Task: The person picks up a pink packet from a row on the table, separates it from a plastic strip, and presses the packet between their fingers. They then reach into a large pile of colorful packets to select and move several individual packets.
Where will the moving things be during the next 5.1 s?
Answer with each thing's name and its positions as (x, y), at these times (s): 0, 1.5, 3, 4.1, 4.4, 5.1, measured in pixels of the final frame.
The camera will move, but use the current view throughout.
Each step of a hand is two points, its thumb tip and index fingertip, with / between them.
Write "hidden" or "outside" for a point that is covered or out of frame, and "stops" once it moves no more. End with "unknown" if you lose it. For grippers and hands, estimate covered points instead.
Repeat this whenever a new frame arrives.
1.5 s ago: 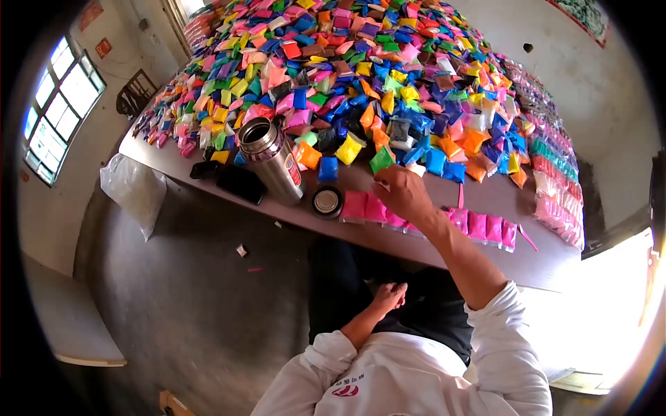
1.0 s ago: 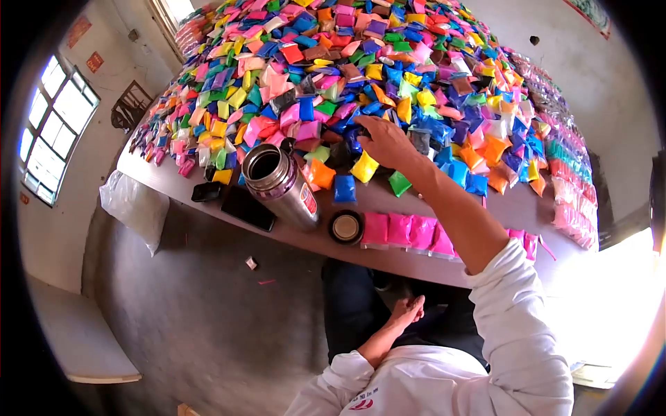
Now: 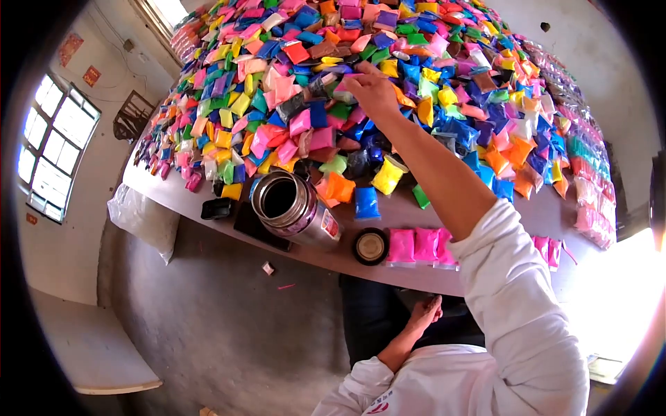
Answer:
pink packet: (347, 83) (512, 329) (512, 334) (508, 326) (508, 317) (507, 306)
left hand: (440, 295)/(439, 310) (508, 342)/(498, 345) (508, 345)/(495, 351) (511, 332)/(499, 342) (511, 321)/(499, 333) (510, 307)/(496, 323)
right hand: (344, 87)/(349, 80) (521, 332)/(514, 332) (520, 332)/(510, 335) (578, 267)/(581, 260) (572, 250)/(571, 247) (573, 258)/(574, 254)

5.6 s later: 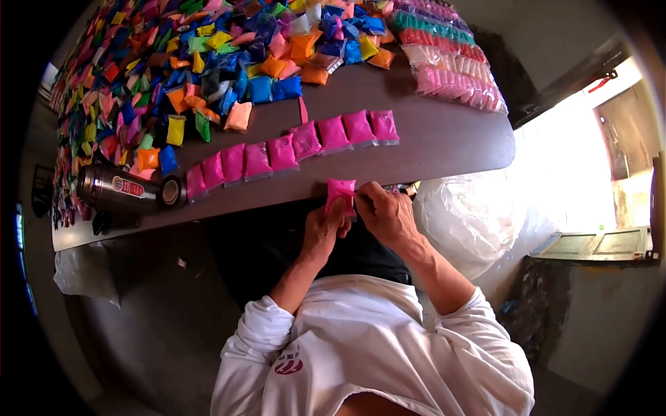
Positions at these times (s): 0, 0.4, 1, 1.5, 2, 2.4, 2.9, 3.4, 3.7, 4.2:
thin pink plastic strip tool: (356, 192) (356, 183) (348, 187) (350, 187) (370, 171) (364, 173) (366, 180) (353, 184) (351, 196) (348, 187)
left hand: (343, 198)/(342, 223) (342, 201)/(347, 221) (343, 200)/(348, 221) (345, 203)/(349, 221) (343, 206)/(348, 224) (345, 204)/(347, 222) (356, 224)/(349, 227) (334, 203)/(348, 217) stops
right hand: (360, 198)/(365, 194) (366, 188)/(374, 187) (353, 185)/(361, 185) (359, 187)/(364, 187) (376, 177)/(381, 180) (372, 181)/(382, 180) (359, 191)/(358, 197) (362, 191)/(355, 197) (363, 200)/(365, 195) (362, 193)/(365, 191)

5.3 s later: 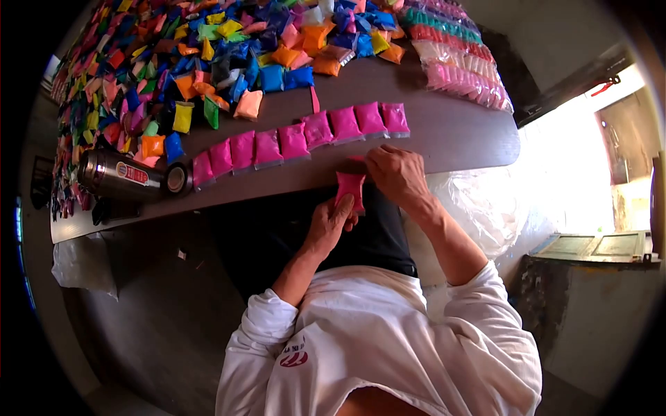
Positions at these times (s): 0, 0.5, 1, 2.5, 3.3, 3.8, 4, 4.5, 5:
thin pink plastic strip tool: (359, 159) (353, 169) (360, 183) (376, 192) (357, 189) (349, 184) (370, 166) (353, 177) (370, 161)
left hand: (352, 199)/(357, 215) (348, 199)/(353, 215) (349, 199)/(355, 218) (367, 208)/(366, 214) (364, 203)/(363, 213) (365, 195)/(365, 206) (368, 192)/(368, 205) stops
right hand: (369, 161)/(374, 161) (367, 171)/(372, 171) (372, 189)/(375, 187) (384, 198)/(386, 193) (372, 192)/(377, 190) (362, 193)/(367, 192) (380, 178)/(384, 177) (369, 182)/(374, 182) (381, 172)/(385, 174)

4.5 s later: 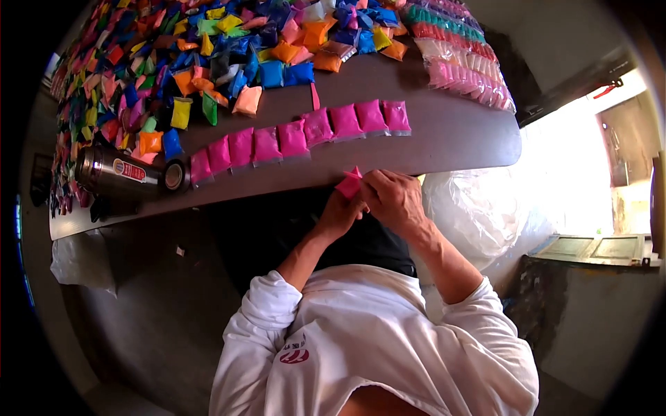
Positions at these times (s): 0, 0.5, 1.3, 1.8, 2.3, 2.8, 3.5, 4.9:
pink packet: (350, 185) (354, 186) (354, 187) (352, 186) (352, 189) (352, 191) (361, 206) (421, 115)
thin pink plastic strip tool: (353, 176) (370, 159) (360, 177) (358, 174) (363, 168) (361, 160) (391, 68) (390, 73)
left hand: (370, 192)/(368, 200) (370, 191)/(367, 202) (370, 193)/(367, 204) (369, 191)/(368, 205) (368, 193)/(366, 206) (372, 195)/(368, 207) (380, 214)/(375, 223) (310, 210)/(310, 220)
right hand: (370, 180)/(374, 181) (381, 171)/(385, 173) (373, 181)/(376, 182) (376, 177)/(378, 176) (376, 175)/(384, 176) (380, 171)/(387, 170) (408, 70)/(409, 66) (416, 107)/(428, 94)

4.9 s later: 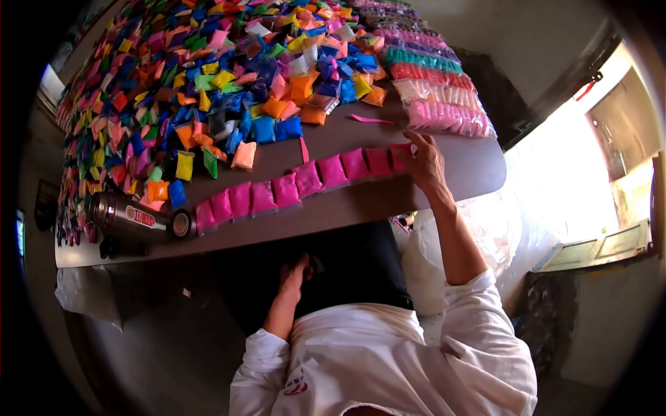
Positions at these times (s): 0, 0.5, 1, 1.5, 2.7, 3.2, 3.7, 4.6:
green packet: (210, 163) (210, 163) (210, 163) (210, 163) (210, 163) (210, 163) (210, 163) (253, 82)
left hand: (307, 253)/(308, 263) (306, 253)/(308, 265) (305, 254)/(308, 265) (303, 255)/(307, 267) (295, 255)/(298, 267) (271, 264)/(279, 279) (202, 229)/(212, 248) (235, 210)/(232, 224)
right hand: (396, 151)/(407, 136) (383, 157)/(389, 145) (332, 174)/(332, 159) (285, 189)/(281, 176) (223, 224)/(231, 223) (225, 217)/(235, 218) (219, 214)/(220, 210) (263, 86)/(257, 69)

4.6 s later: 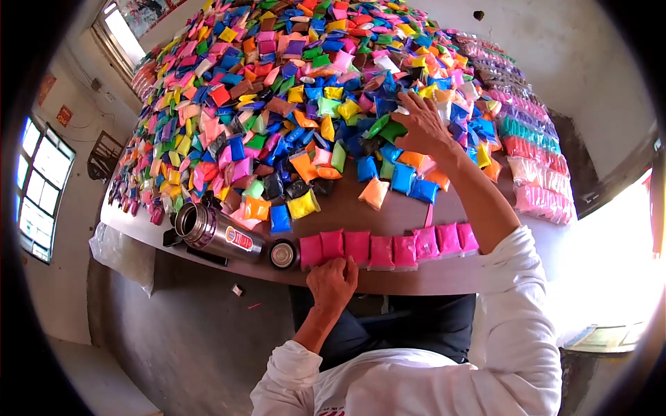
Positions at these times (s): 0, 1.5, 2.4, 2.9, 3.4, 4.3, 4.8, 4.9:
green packet: (389, 129) (392, 200) (392, 200) (392, 200) hidden hidden hidden hidden
right hand: (399, 137)/(394, 116) (390, 87)/(380, 72) (338, 93)/(333, 86) (324, 94)/(323, 70) (298, 140)/(290, 126) (320, 97)/(327, 80) (315, 138)/(303, 132) (312, 125)/(303, 122)

